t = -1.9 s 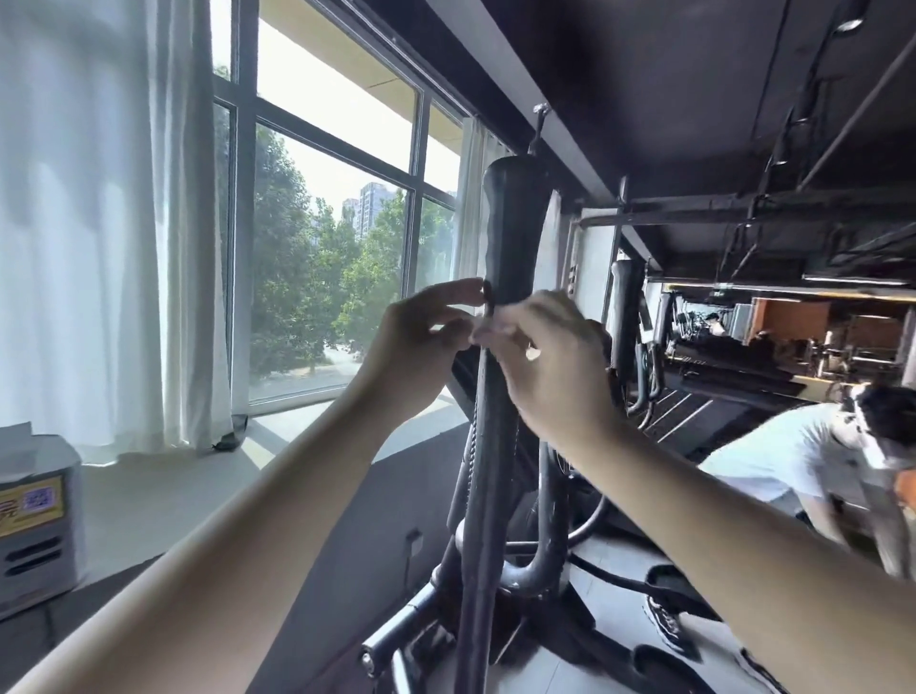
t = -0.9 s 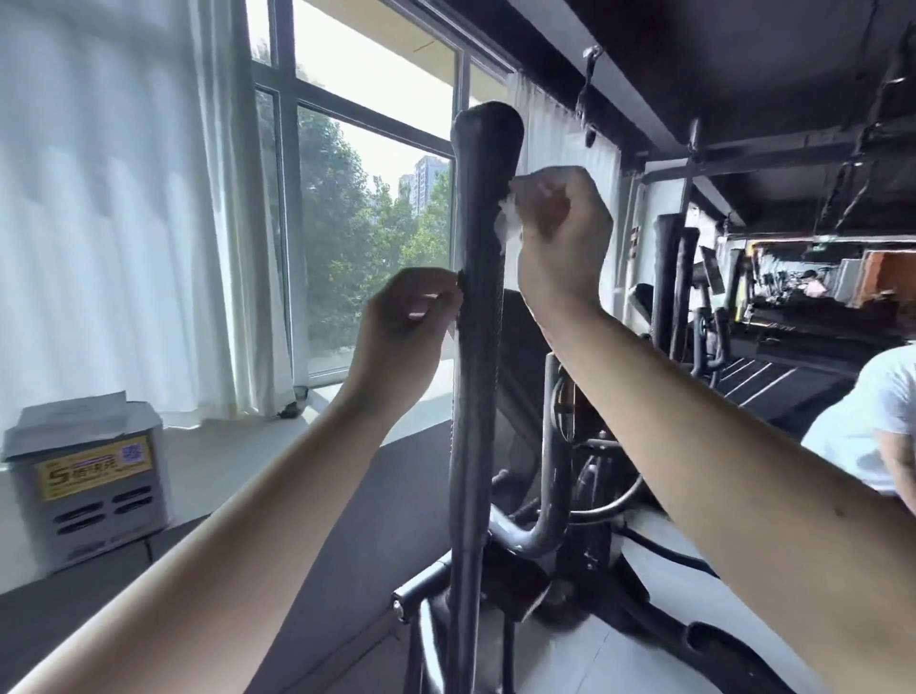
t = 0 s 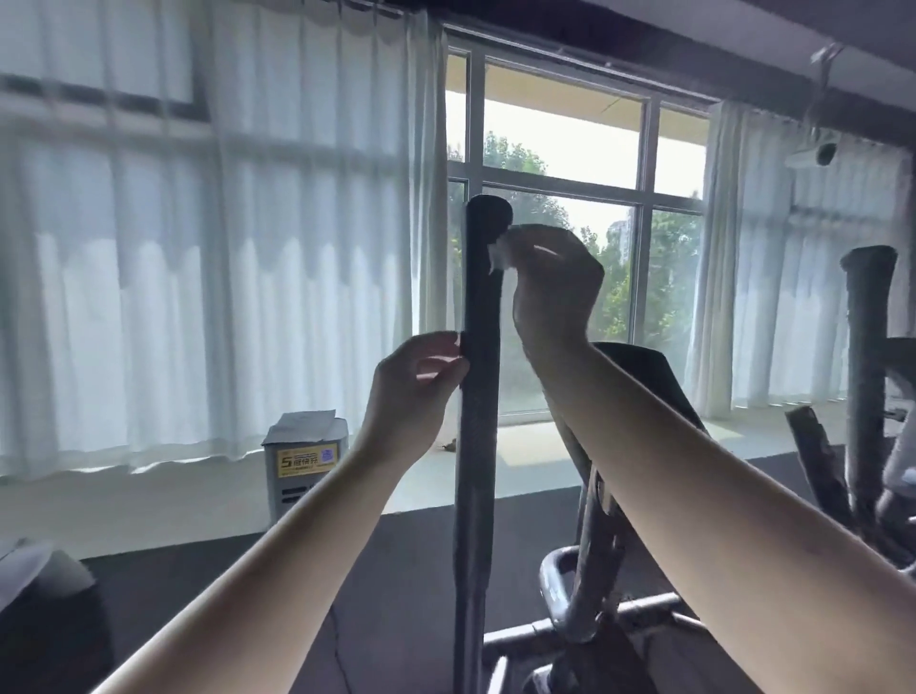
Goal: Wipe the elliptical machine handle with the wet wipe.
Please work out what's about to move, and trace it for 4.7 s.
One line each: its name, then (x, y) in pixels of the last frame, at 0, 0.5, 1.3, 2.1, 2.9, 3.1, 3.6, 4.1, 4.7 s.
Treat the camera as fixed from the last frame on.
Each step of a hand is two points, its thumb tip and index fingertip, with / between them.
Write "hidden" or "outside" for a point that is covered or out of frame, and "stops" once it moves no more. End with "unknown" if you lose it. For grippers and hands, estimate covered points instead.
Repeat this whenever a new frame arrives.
white wet wipe: (499, 253) (485, 345) (454, 223) (463, 233) (458, 376) (451, 413) (468, 387) (463, 388) (469, 467)
left hand: (460, 362)/(463, 338) (464, 361)/(464, 318) (453, 315)/(464, 287) (462, 325)/(463, 302) (455, 383)/(466, 365) (451, 403)/(464, 383) (473, 398)/(481, 385) (467, 434)/(468, 414) (456, 501)/(462, 492)
right hand: (510, 255)/(502, 252) (487, 342)/(487, 354) (445, 181)/(450, 213) (482, 224)/(472, 235) (469, 377)/(459, 379) (467, 411)/(449, 414) (473, 390)/(476, 394) (464, 387)/(466, 384) (471, 478)/(468, 481)

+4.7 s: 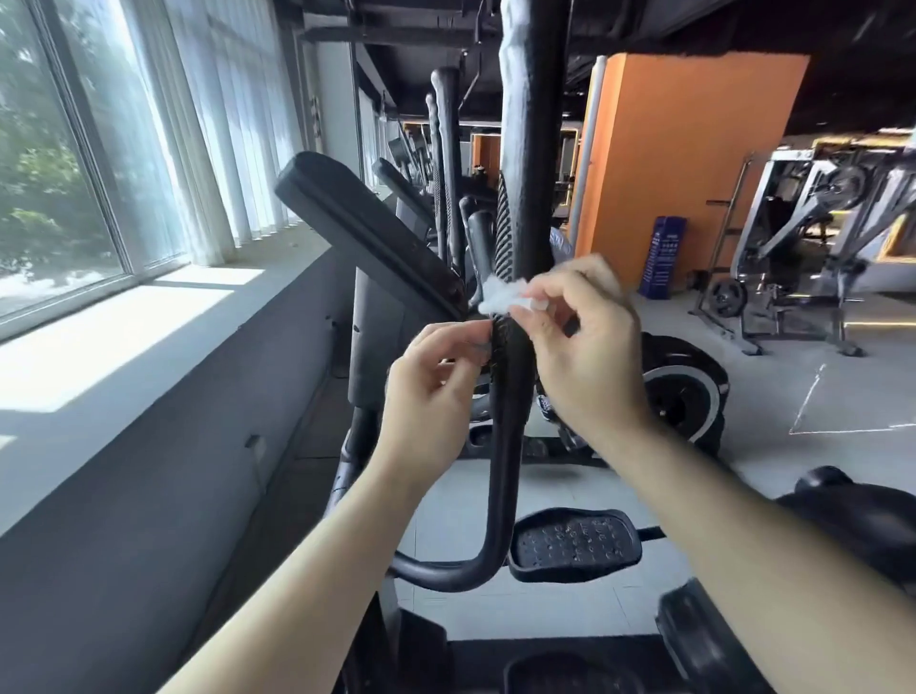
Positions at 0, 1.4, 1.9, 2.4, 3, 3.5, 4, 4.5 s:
white wet wipe: (505, 296) (544, 314) (548, 236) outside (576, 36) outside outside outside
left hand: (466, 356)/(492, 334) (497, 296)/(499, 275) (564, 188)/(554, 159) (565, 71)/(563, 13) (576, 91)/(584, 38) outside outside outside
right hand: (526, 303)/(529, 307) (536, 337)/(562, 321) (537, 225)/(562, 260) outside/(623, 7) (568, 30)/(587, 23) outside outside outside

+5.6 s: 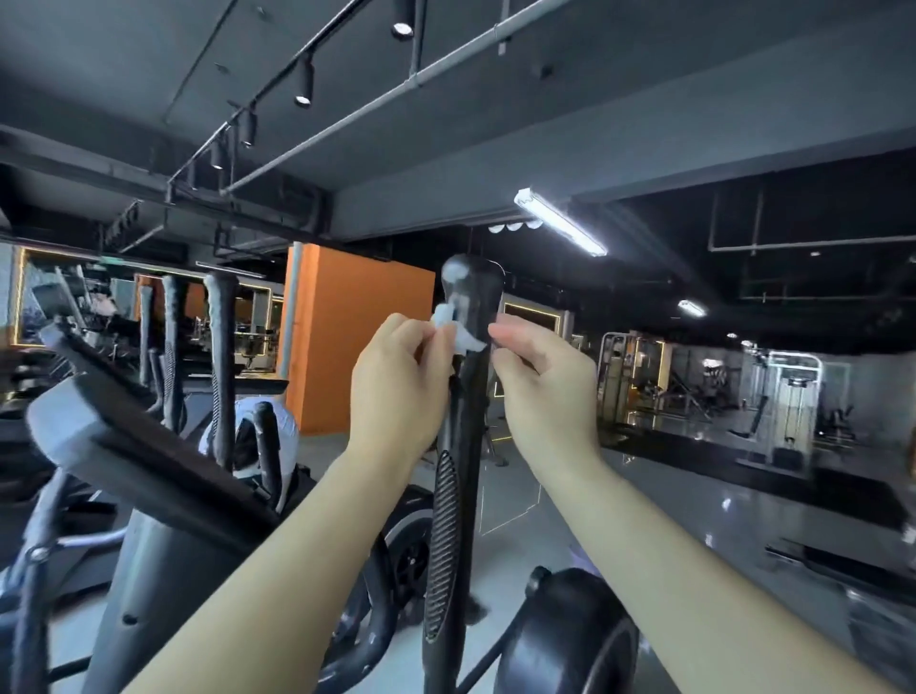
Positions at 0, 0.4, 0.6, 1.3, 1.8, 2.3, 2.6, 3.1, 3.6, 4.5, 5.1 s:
white wet wipe: (457, 329) (442, 298) (458, 307) (466, 407) (465, 406) (467, 420) (463, 487) (450, 536) (442, 626) (505, 544) (488, 525)
left hand: (444, 325)/(442, 357) (440, 301)/(435, 290) (455, 310)/(450, 305) (462, 409)/(451, 419) (461, 395)/(451, 401) (456, 404)/(450, 410) (458, 493)/(443, 501) (443, 518)/(433, 532) (438, 611)/(420, 624) (430, 607)/(430, 580) (441, 610)/(447, 588)
right hand: (503, 356)/(486, 325) (505, 352)/(491, 325) (510, 351)/(499, 335) (522, 380)/(508, 360) (507, 430)/(489, 419) (507, 462)/(486, 448) (507, 485)/(486, 466) (504, 526)/(483, 503) (495, 574)/(478, 549) (505, 546)/(499, 543) (498, 536)/(482, 509)

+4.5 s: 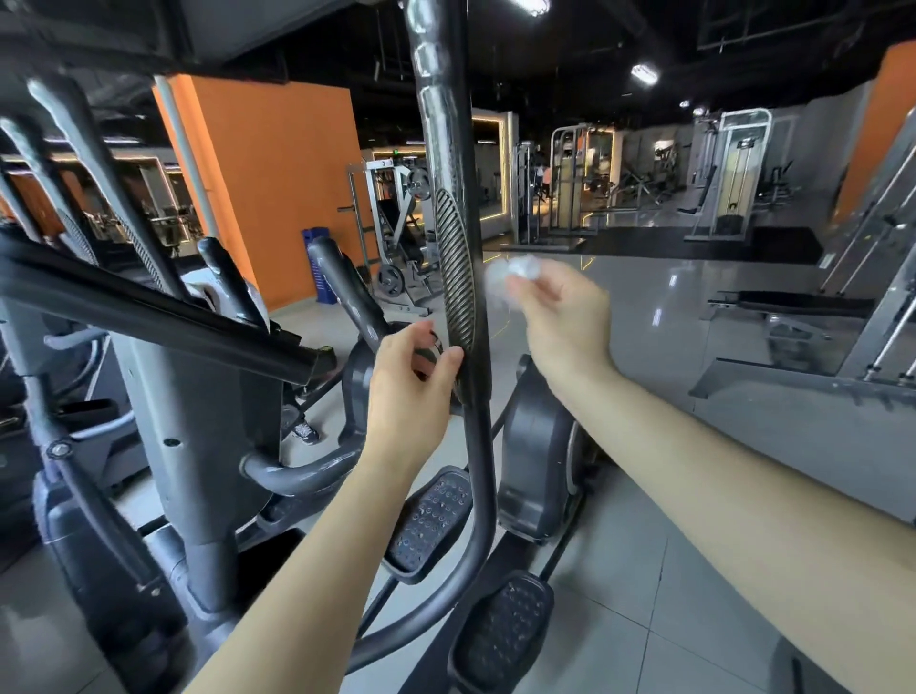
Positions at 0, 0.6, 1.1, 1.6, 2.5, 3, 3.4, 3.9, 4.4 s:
white wet wipe: (510, 278) (488, 269) (478, 353) (470, 233) (462, 140) outside (471, 2) (493, 322) (485, 390)
left hand: (450, 348)/(444, 329) (461, 350)/(462, 332) (460, 350)/(464, 330) (427, 212)/(432, 194) (403, 175)/(426, 121) (413, 105)/(411, 55) (435, 163)/(425, 124) (448, 322)/(449, 295) (456, 391)/(457, 371)
right hand: (510, 280)/(503, 279) (500, 275)/(479, 257) (487, 357)/(487, 344) (452, 200)/(464, 187) (452, 159)/(450, 156) outside outside (499, 315)/(473, 302) (497, 388)/(492, 361)

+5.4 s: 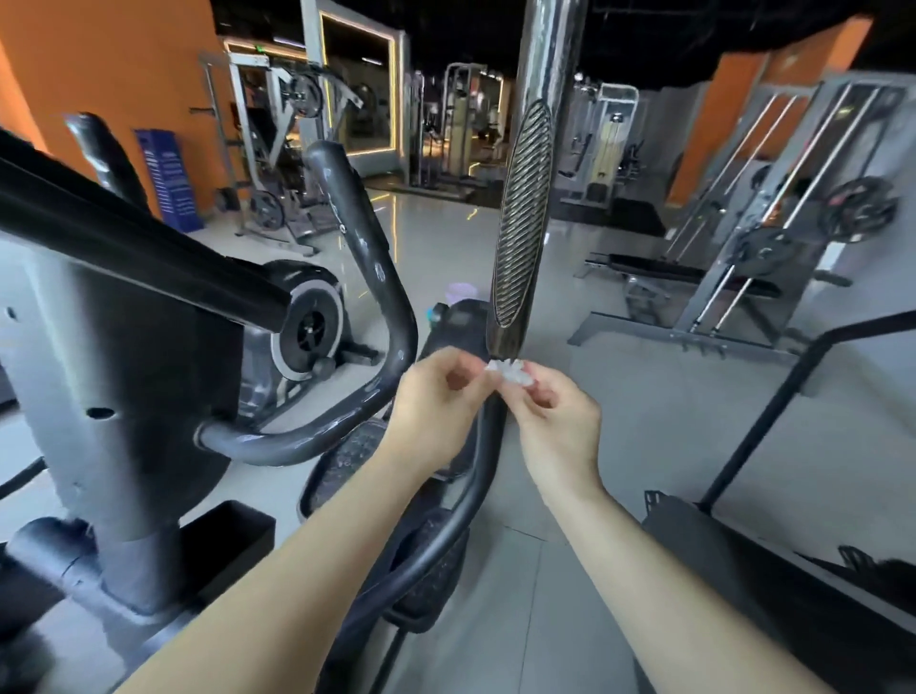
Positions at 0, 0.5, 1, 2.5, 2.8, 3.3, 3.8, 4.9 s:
white wet wipe: (510, 372) (518, 369) (507, 392) (502, 378) (490, 444) (503, 375) (519, 404) (494, 392)
left hand: (492, 370)/(487, 381) (497, 357)/(484, 341) (526, 314)/(516, 321) (531, 316)/(521, 318) (525, 321)/(519, 308) (491, 327)/(501, 309) (475, 396)/(476, 388) (488, 388)/(499, 378)
right hand: (503, 380)/(510, 368) (500, 372)/(510, 348) (503, 397)/(487, 409) (490, 385)/(499, 395) (475, 448)/(476, 449) (484, 372)/(488, 381) (516, 396)/(512, 383) (534, 384)/(506, 360)

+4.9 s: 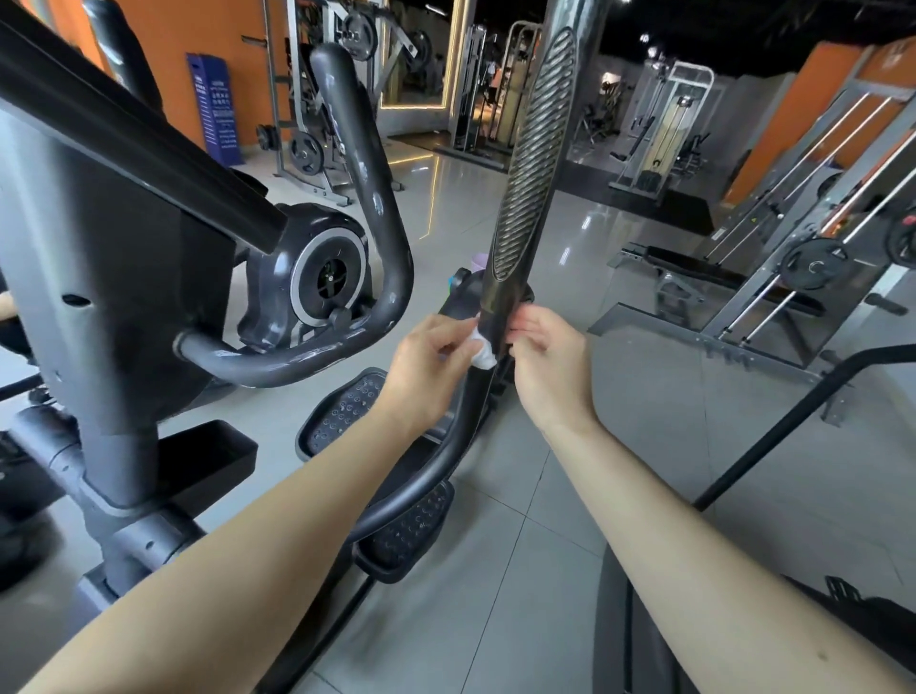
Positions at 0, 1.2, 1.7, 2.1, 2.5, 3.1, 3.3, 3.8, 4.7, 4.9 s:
white wet wipe: (481, 349) (380, 530) (295, 558) (342, 551) (397, 517) (460, 475) (437, 483) (420, 494) (388, 515) (319, 563)
left hand: (474, 344)/(488, 336) (385, 514)/(379, 513) (303, 550)/(289, 537) (352, 534)/(337, 525) (395, 507)/(404, 484) (380, 495)/(381, 479) (339, 514)/(340, 509) (313, 538)/(309, 525) (285, 545)/(290, 538) (283, 546)/(290, 535)
right hand: (524, 347)/(497, 317) (467, 465)/(458, 446) (421, 465)/(429, 485) (423, 467)/(430, 485) (405, 494)/(396, 510) (467, 478)/(469, 472) (449, 487)/(434, 479) (410, 511)/(416, 497) (391, 514)/(395, 522) (320, 564)/(316, 568)

